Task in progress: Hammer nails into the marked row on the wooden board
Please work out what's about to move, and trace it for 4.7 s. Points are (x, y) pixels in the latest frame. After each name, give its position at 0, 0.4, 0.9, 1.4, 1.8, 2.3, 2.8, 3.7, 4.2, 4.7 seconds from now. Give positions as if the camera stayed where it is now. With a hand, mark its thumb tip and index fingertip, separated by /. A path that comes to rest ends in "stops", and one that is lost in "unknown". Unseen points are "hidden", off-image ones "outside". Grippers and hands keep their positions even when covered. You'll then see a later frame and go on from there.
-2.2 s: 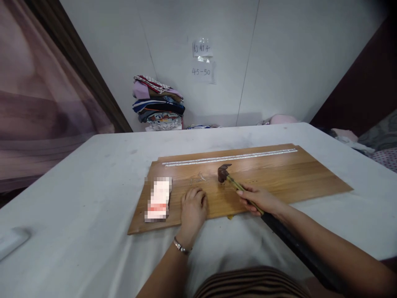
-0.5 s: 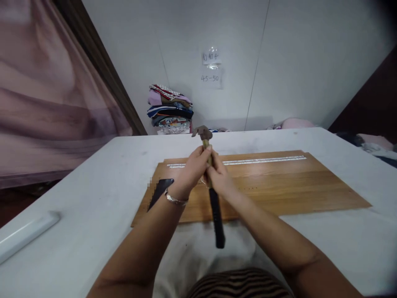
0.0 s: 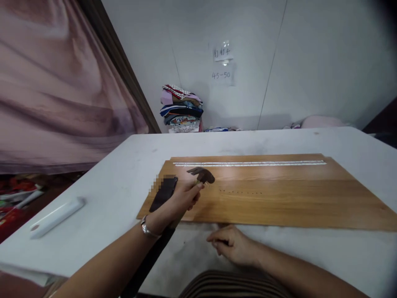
claw hammer with black grip: (172, 225) (185, 230) (188, 232) (187, 234) (188, 233) stops
left hand: (204, 182)/(204, 189) (215, 185)/(215, 194) (215, 189)/(213, 202) (217, 187)/(215, 195) (217, 189)/(215, 198) (218, 188)/(215, 200) (218, 188)/(215, 197) stops
right hand: (215, 243)/(205, 244) (223, 231)/(215, 232) (222, 232)/(215, 232) (224, 228)/(216, 227) (224, 228)/(216, 228) (228, 218)/(221, 216) stops

